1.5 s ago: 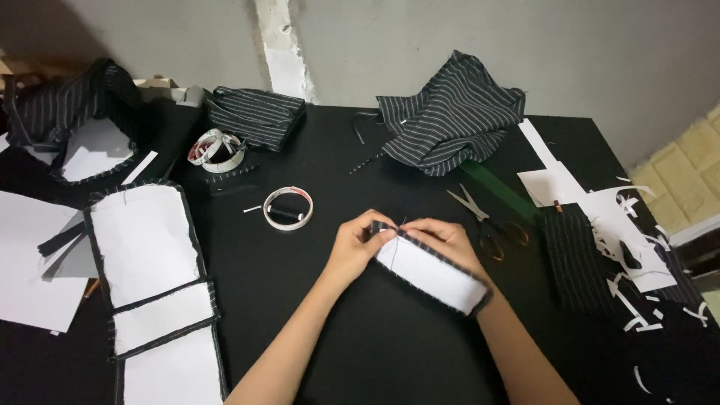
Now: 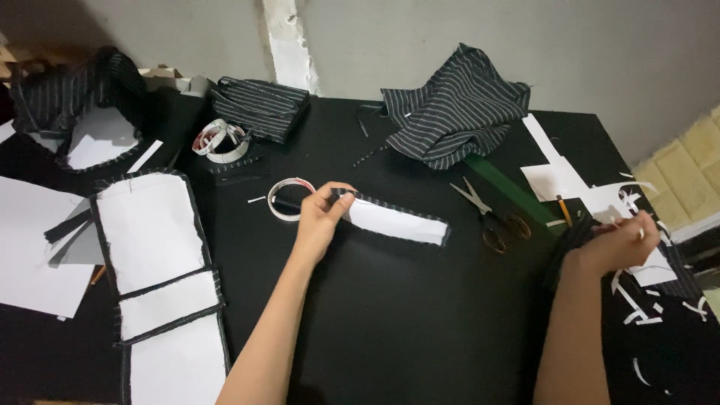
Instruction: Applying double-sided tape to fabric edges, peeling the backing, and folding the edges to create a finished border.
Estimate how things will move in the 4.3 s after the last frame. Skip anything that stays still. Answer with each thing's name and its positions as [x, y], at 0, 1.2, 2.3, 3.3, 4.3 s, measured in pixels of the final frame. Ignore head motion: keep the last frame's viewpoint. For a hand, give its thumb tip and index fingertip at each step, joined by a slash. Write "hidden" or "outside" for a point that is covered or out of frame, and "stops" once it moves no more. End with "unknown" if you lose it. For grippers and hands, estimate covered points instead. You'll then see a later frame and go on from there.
small white panel with pinstriped border: [394, 220] [422, 268] [434, 285] [431, 250] [345, 184]
flat rectangular pinstriped fabric piece: [571, 245] [585, 260] stops
left hand: [352, 195]/[356, 195] [395, 225]/[400, 225] [407, 242]/[406, 240] [401, 225]/[397, 227] [319, 182]/[318, 189]
right hand: [624, 224]/[632, 212] [409, 223]/[408, 226] [413, 240]/[412, 212] [402, 228]/[402, 228] [594, 190]/[590, 181]

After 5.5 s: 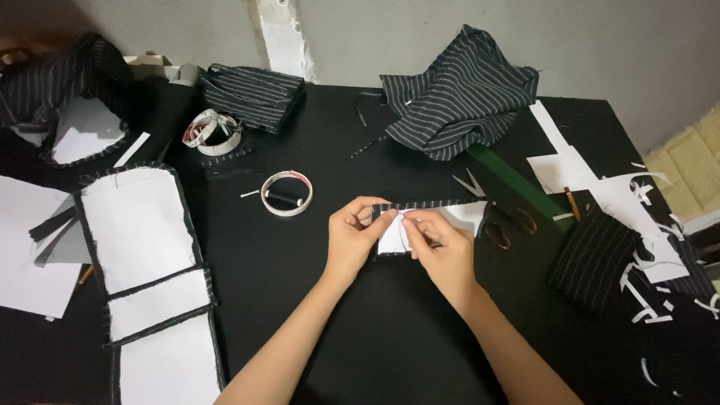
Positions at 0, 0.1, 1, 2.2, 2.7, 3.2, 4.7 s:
small white panel with pinstriped border: [428, 225] [428, 225] [428, 216] [426, 215] [404, 208] [429, 261] [422, 240]
left hand: [393, 214]/[391, 206] [394, 215]/[391, 208] [400, 220]/[399, 212] [395, 212]/[393, 206] [358, 189]/[359, 184] [388, 213]/[391, 207] [379, 206]/[383, 206]
right hand: [403, 224]/[402, 219] [404, 224]/[401, 218] [408, 220]/[404, 213] [403, 224]/[405, 240] [462, 199]/[452, 208] [417, 220]/[403, 222] [558, 175]/[552, 172]

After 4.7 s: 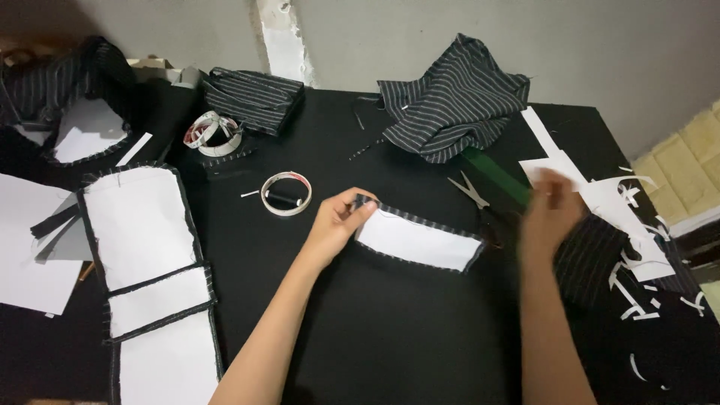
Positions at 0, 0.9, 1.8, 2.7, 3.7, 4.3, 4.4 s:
small white panel with pinstriped border: [417, 239] [426, 263] [432, 284] [424, 243] [380, 207] [394, 205] [404, 216]
left hand: [376, 204]/[380, 205] [396, 220]/[399, 222] [402, 227]/[405, 229] [380, 211]/[375, 219] [341, 194]/[339, 203] [362, 192]/[360, 190] [371, 200]/[369, 196]
right hand: [548, 176]/[542, 174] [411, 222]/[405, 220] [409, 228]/[408, 232] [488, 189]/[458, 177] [535, 183]/[532, 187] [484, 187]/[488, 176] [438, 202]/[436, 194]

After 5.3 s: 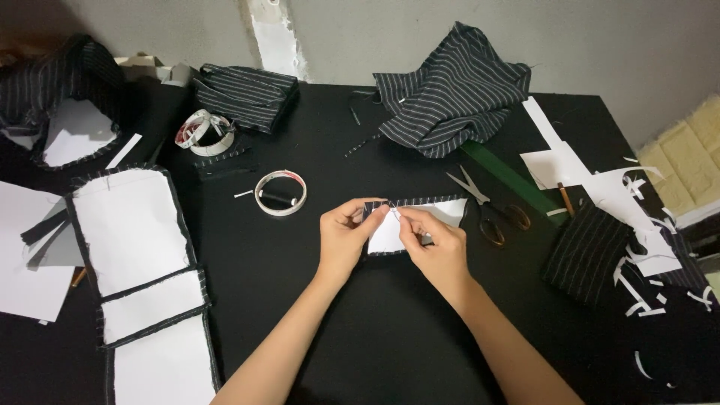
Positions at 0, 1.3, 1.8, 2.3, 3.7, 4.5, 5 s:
small white panel with pinstriped border: [416, 223] [424, 223] [423, 221] [346, 165] [417, 260] [405, 238] [425, 263]
left hand: [384, 210]/[383, 201] [389, 222]/[396, 212] [391, 218]/[391, 213] [299, 173]/[303, 170] [387, 221]/[390, 218] [369, 203]/[373, 203] [391, 216]/[396, 216]
right hand: [403, 217]/[397, 209] [406, 216]/[398, 215] [403, 215]/[400, 225] [490, 187]/[491, 169] [500, 179]/[490, 180] [581, 193]/[587, 185] [407, 217]/[404, 213]

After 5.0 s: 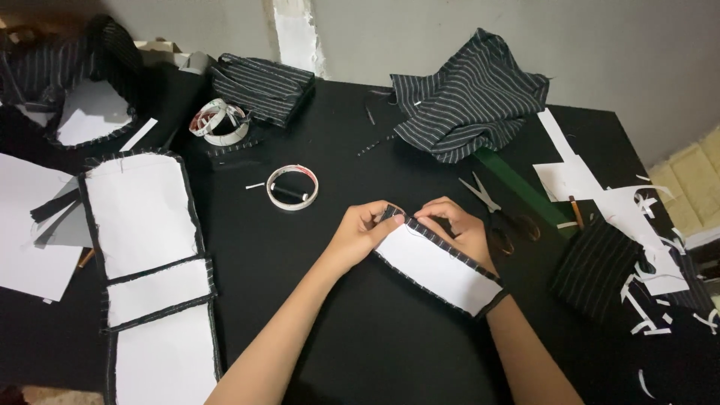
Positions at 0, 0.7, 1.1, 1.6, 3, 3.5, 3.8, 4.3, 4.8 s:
small white panel with pinstriped border: [435, 267] [436, 282] [436, 284] [442, 275] [439, 241] [359, 183] [361, 180] [427, 215] [429, 224]
left hand: [405, 217]/[409, 218] [408, 226]/[411, 229] [407, 227]/[407, 233] [416, 234]/[417, 235] [403, 217]/[398, 221] [318, 180]/[317, 191] [321, 177]/[320, 191] [394, 201]/[389, 192] [405, 211]/[400, 203]
right hand: [420, 220]/[417, 216] [417, 225]/[418, 226] [415, 229]/[413, 229] [423, 228]/[424, 228] [417, 225]/[417, 227] [576, 199]/[563, 202] [601, 218]/[599, 223] [423, 211]/[423, 218] [414, 219]/[412, 215]

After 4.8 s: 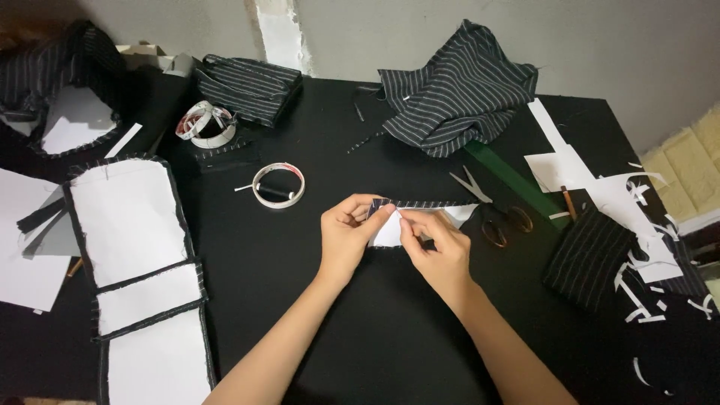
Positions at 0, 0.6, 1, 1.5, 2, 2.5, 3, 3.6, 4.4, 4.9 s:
small white panel with pinstriped border: [419, 222] [424, 222] [424, 224] [427, 233] [402, 220] [421, 265] [419, 256] [401, 230] [420, 243] [422, 266]
left hand: [394, 209]/[388, 201] [393, 221]/[398, 214] [394, 216]/[394, 208] [398, 220]/[396, 208] [362, 191]/[366, 186] [392, 221]/[394, 216] [384, 213]/[387, 216] [361, 196]/[361, 207] [379, 206]/[381, 204] [394, 220]/[396, 223]
right hand: [403, 218]/[400, 213] [408, 221]/[403, 214] [404, 216]/[404, 215] [412, 216]/[414, 238] [504, 194]/[464, 183] [403, 217]/[395, 212] [472, 187]/[464, 189] [597, 211]/[597, 201] [514, 178]/[516, 172] [407, 215]/[407, 217]

